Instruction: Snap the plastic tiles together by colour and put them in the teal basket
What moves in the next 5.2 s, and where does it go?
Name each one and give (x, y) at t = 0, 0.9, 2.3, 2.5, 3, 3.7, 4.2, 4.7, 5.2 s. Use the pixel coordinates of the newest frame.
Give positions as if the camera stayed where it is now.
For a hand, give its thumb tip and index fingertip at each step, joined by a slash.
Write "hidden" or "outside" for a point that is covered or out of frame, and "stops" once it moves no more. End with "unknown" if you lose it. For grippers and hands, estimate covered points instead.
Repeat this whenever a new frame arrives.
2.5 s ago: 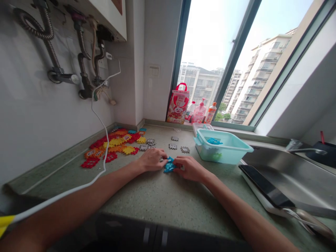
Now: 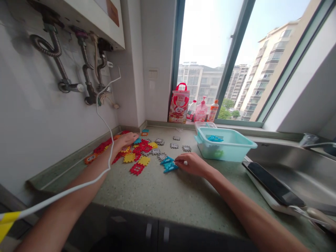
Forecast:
blue plastic tile: (138, 141) (133, 140) (176, 148) (175, 148) (172, 151) (173, 148) (166, 157) hidden hidden
left hand: (139, 137)/(138, 139) (134, 145)/(136, 139) (175, 150)/(178, 146) (175, 150)/(177, 147) (172, 154)/(175, 149) (171, 153)/(171, 150) (165, 162)/(167, 156) (164, 170)/(172, 158) (167, 170)/(173, 158)
right hand: (177, 163)/(175, 165) (176, 163)/(175, 165) (179, 151)/(177, 147) (179, 152)/(178, 148) (179, 154)/(177, 153) (178, 152)/(175, 145) (174, 159)/(171, 154) (173, 160)/(169, 153) (172, 159)/(173, 158)

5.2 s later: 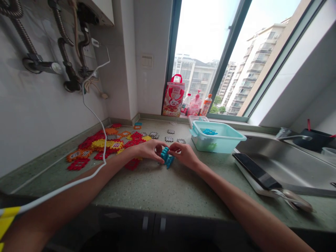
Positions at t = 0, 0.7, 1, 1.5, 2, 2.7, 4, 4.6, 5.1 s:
blue plastic tile: (138, 124) (138, 124) (138, 124) (145, 123) (151, 121) (170, 137) hidden hidden hidden
left hand: (163, 164)/(169, 152) (162, 160)/(167, 145) (146, 131)/(146, 129) (147, 126)/(145, 126) (149, 123)/(150, 124) (164, 144)/(167, 144) (129, 127)/(124, 126) (124, 132)/(112, 128) (127, 134)/(116, 130)
right hand: (168, 153)/(169, 151) (168, 153)/(168, 155) (173, 147)/(172, 152) (176, 144)/(175, 148) (177, 143)/(175, 144) (169, 145)/(170, 132) (172, 149)/(171, 143) stops

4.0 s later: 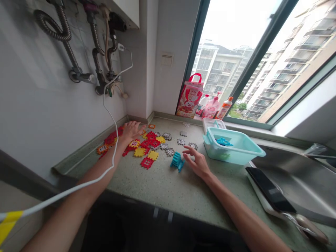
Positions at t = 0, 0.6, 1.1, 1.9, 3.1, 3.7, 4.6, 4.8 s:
blue plastic tile: hidden hidden hidden hidden (142, 124) (183, 148) hidden hidden
left hand: (145, 127)/(141, 124) (140, 130)/(130, 125) (142, 132)/(133, 127) (143, 130)/(138, 127) (144, 124)/(145, 122) (184, 155)/(183, 143) (173, 168)/(179, 152) (172, 168)/(177, 150)
right hand: (184, 154)/(183, 148) (183, 154)/(180, 148) (184, 153)/(181, 147) (185, 152)/(182, 146) (189, 150)/(187, 143) (182, 155)/(180, 144) (178, 165)/(176, 150) (179, 164)/(178, 148)

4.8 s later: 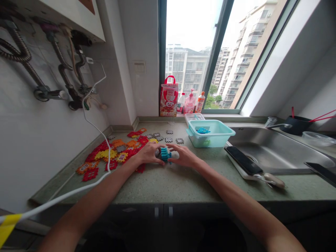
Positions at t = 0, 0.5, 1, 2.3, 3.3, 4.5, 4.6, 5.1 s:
stack of blue tiles: (165, 154) (167, 155) (166, 155) (175, 145) (205, 120) (203, 131) stops
left hand: (164, 166)/(166, 148) (164, 162)/(166, 146) (166, 162)/(164, 152) (164, 160)/(165, 148) (165, 160)/(166, 152) (161, 155)/(158, 144) (161, 155)/(157, 144) (151, 150)/(158, 152)
right hand: (169, 159)/(165, 145) (173, 157)/(167, 146) (170, 162)/(166, 146) (177, 149)/(176, 141) (204, 122)/(210, 120) (175, 149)/(175, 140) (175, 149)/(175, 141) (177, 147)/(176, 143)

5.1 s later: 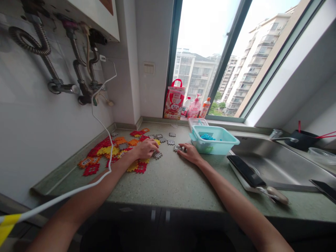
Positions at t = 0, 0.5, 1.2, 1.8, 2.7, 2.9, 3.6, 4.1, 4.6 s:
bunch of grey tiles: (177, 148) (170, 143) (172, 143) (174, 155) (170, 152) (174, 149) (219, 135) hidden hidden
bunch of grey tiles: hidden hidden hidden hidden hidden hidden hidden (170, 149) (177, 152)
left hand: (153, 151)/(159, 154) (156, 148)/(161, 146) (156, 154)/(164, 153) (159, 156)/(160, 152) (158, 152)/(162, 149) (158, 151)/(156, 148) (165, 144)/(164, 137) (168, 154)/(172, 149) (161, 153)/(167, 155)
right hand: (179, 151)/(178, 146) (170, 144)/(170, 142) (171, 148)/(171, 142) (175, 160)/(173, 156) (170, 156)/(170, 152) (176, 153)/(174, 150) (221, 132)/(224, 128) (180, 149)/(176, 143) (178, 156)/(176, 154)

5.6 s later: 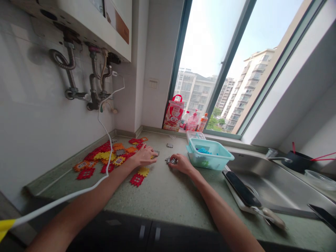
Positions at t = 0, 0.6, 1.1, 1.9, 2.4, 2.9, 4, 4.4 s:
bunch of grey tiles: (171, 161) (166, 163) (172, 161) (165, 163) (170, 163) (213, 141) hidden hidden
left hand: (157, 160)/(158, 157) (154, 156)/(156, 157) (164, 150)/(169, 144) (138, 148)/(139, 147) unknown
right hand: (170, 164)/(170, 160) (164, 167)/(163, 161) (173, 164)/(171, 161) (166, 167)/(164, 162) (169, 168)/(165, 163) (211, 141)/(212, 137) (165, 162)/(164, 155) (163, 168)/(164, 155)

